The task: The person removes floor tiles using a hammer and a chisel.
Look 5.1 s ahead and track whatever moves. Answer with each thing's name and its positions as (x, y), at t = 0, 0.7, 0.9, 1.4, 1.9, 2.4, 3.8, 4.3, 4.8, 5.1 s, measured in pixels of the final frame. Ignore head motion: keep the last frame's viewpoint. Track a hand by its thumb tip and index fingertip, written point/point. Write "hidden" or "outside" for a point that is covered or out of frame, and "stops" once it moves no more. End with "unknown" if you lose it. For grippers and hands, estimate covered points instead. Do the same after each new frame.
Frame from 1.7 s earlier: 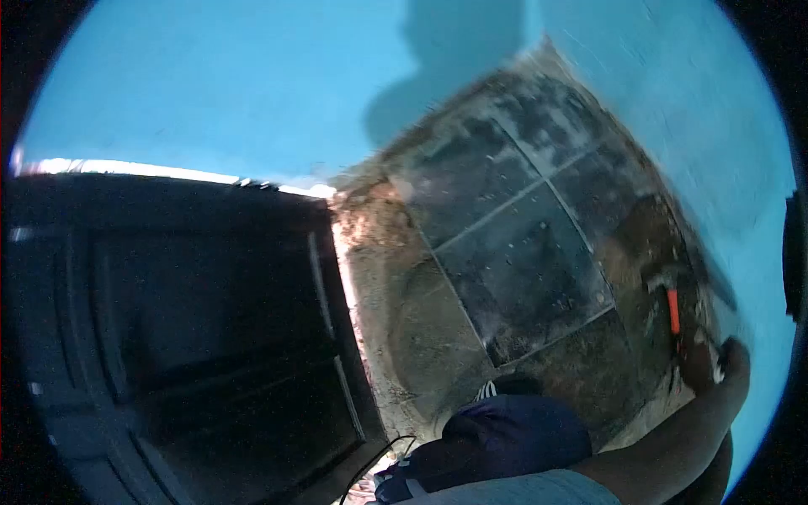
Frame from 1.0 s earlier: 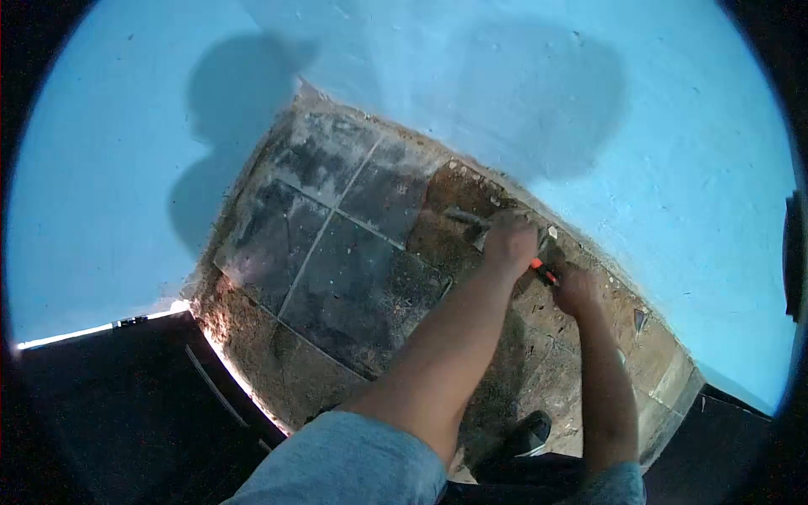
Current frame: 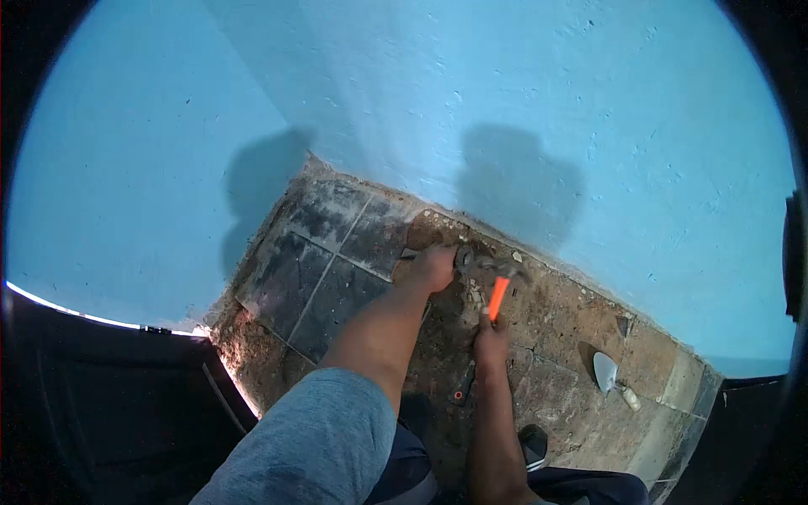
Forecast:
claw hammer with orange and black handle: (491, 316) (523, 308) (582, 321) (505, 327) (503, 327) (606, 304) (571, 310) (477, 329) stops
steel chisel with round hand guard: (437, 256) (436, 257) (438, 254) (437, 258) (435, 256) (438, 258) (437, 266) (425, 275) (443, 273) (442, 257)
left hand: (449, 267)/(451, 254) (448, 272)/(450, 255) (451, 261)/(453, 250) (453, 275)/(455, 260) (448, 272)/(449, 261) (449, 271)/(452, 258) (447, 275)/(451, 268) (439, 284)/(441, 281) (455, 288)/(462, 279) (454, 278)/(461, 263)
right hand: (484, 311)/(484, 313) (506, 311)/(516, 302) (562, 308)/(560, 308) (500, 320)/(495, 326) (497, 323)/(496, 326) (612, 296)/(598, 294) (570, 302)/(558, 308) (472, 322)/(473, 325) (479, 327)/(473, 328) (477, 327)/(472, 325)

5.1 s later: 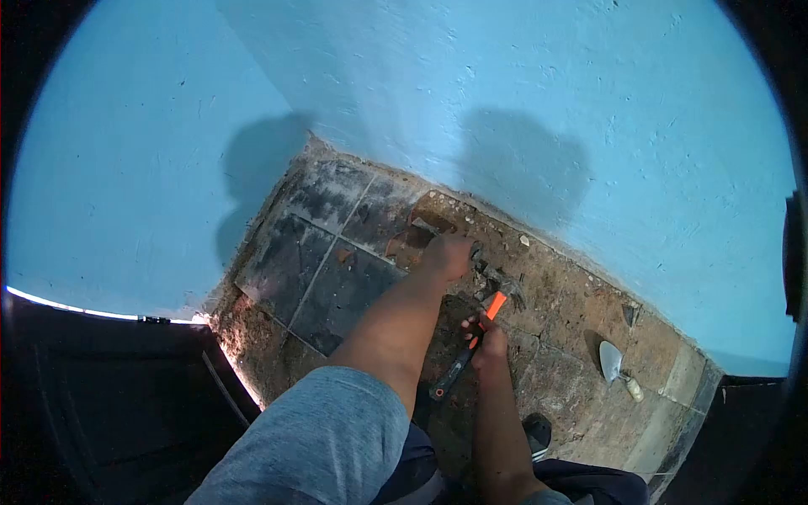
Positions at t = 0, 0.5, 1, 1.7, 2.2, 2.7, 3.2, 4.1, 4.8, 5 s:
claw hammer with orange and black handle: (485, 321) (484, 320) (553, 305) (502, 311) (487, 321) (488, 321) (492, 317) (551, 296) (489, 308) (483, 307)
steel chisel with round hand guard: (448, 240) (445, 242) (445, 239) (445, 238) (448, 224) (447, 228) (447, 229) (448, 217) (448, 220) (448, 226)
left hand: (461, 261)/(468, 246) (462, 259)/(467, 244) (459, 258)/(462, 233) (461, 258)/(466, 239) (460, 244)/(464, 225) (458, 246)/(464, 230) (456, 247)/(460, 235) (459, 224)/(463, 212) (460, 231)/(463, 223) (461, 236)/(464, 229)
right hand: (484, 313)/(479, 310) (481, 313)/(476, 310) (559, 295)/(547, 301) (500, 300)/(494, 303) (472, 325)/(462, 334) (471, 325)/(461, 332) (482, 320)/(469, 327) (532, 293)/(523, 310) (485, 312)/(475, 323) (468, 324)/(456, 333)

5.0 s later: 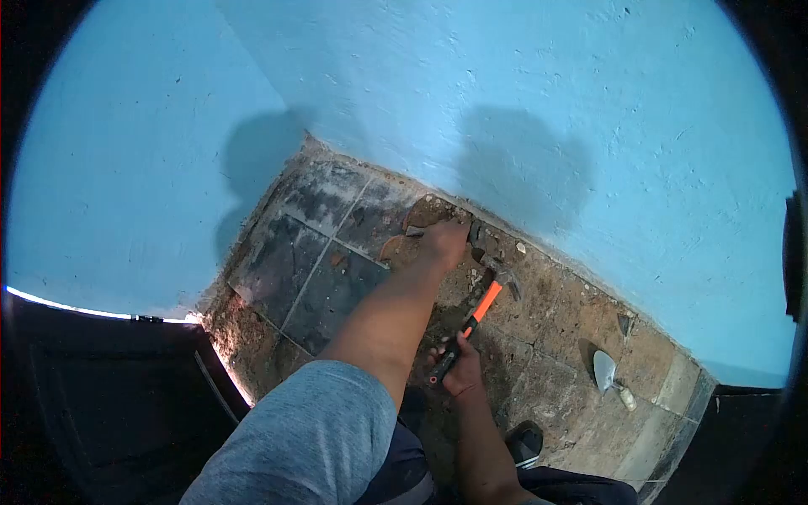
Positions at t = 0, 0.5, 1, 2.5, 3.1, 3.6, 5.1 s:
claw hammer with orange and black handle: (477, 316) (495, 304) (513, 310) (602, 338) (510, 323) (515, 321) (503, 320)
left hand: (456, 243)/(459, 235) (457, 241)/(460, 235) (458, 239)/(461, 233) (457, 248)/(461, 228) (458, 260)/(467, 235) (453, 244)/(461, 224) (450, 258)/(459, 234)
right hand: (462, 332)/(449, 341) (474, 317)/(465, 333) (499, 322)/(484, 337) (602, 328)/(592, 324) (507, 320)/(498, 323) (514, 314)/(509, 317) (499, 315)/(492, 320)

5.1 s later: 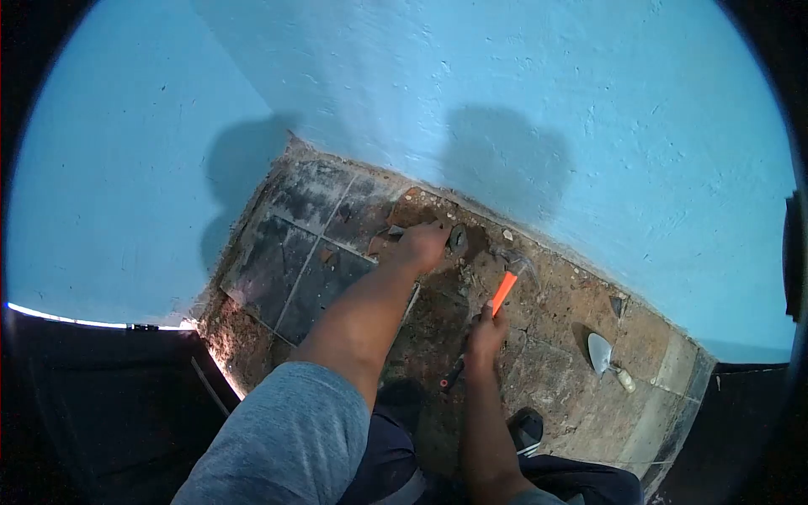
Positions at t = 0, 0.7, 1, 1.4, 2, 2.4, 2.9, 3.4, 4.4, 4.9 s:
claw hammer with orange and black handle: (494, 307) (589, 303) (486, 306) (496, 312) (559, 295) (480, 299) (522, 306) (539, 287) (507, 295) (552, 288)
steel chisel with round hand guard: (427, 236) (426, 233) (426, 233) (430, 247) (432, 228) (429, 216) (440, 218) (432, 210) (444, 212) (431, 208)
left hand: (436, 248)/(445, 224) (432, 246)/(441, 224) (437, 245)/(442, 228) (437, 265)/(450, 242) (440, 241)/(449, 219) (440, 228)/(443, 211) (445, 240)/(457, 215) (439, 226)/(447, 202) (448, 226)/(462, 203) (434, 222)/(446, 204)
right hand: (490, 302)/(483, 308) (589, 294)/(574, 300) (491, 299)/(492, 302) (490, 305)/(485, 309) (560, 292)/(544, 302) (480, 296)/(474, 306) (522, 298)/(512, 307) (541, 283)/(529, 292) (503, 291)/(494, 298) (552, 282)/(539, 290)

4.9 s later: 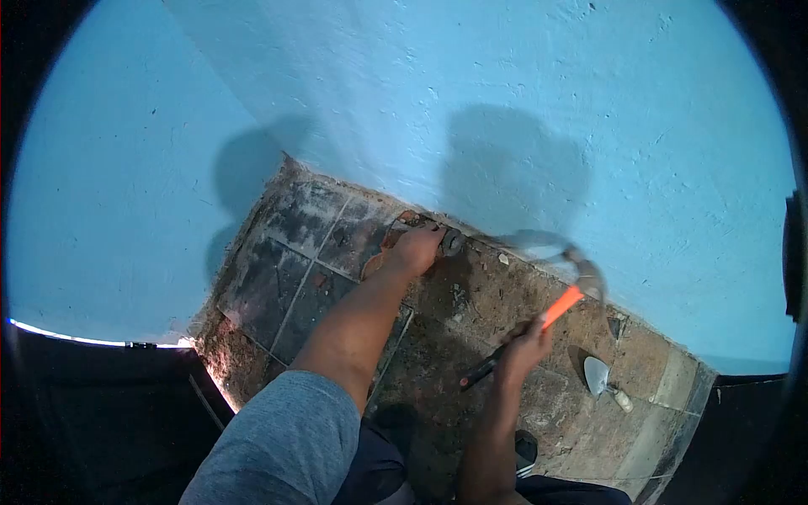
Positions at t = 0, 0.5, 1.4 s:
claw hammer with orange and black handle: (545, 319) (468, 314) (579, 313)
right hand: (545, 314)/(532, 321) (462, 307)/(462, 315) (578, 314)/(559, 316)

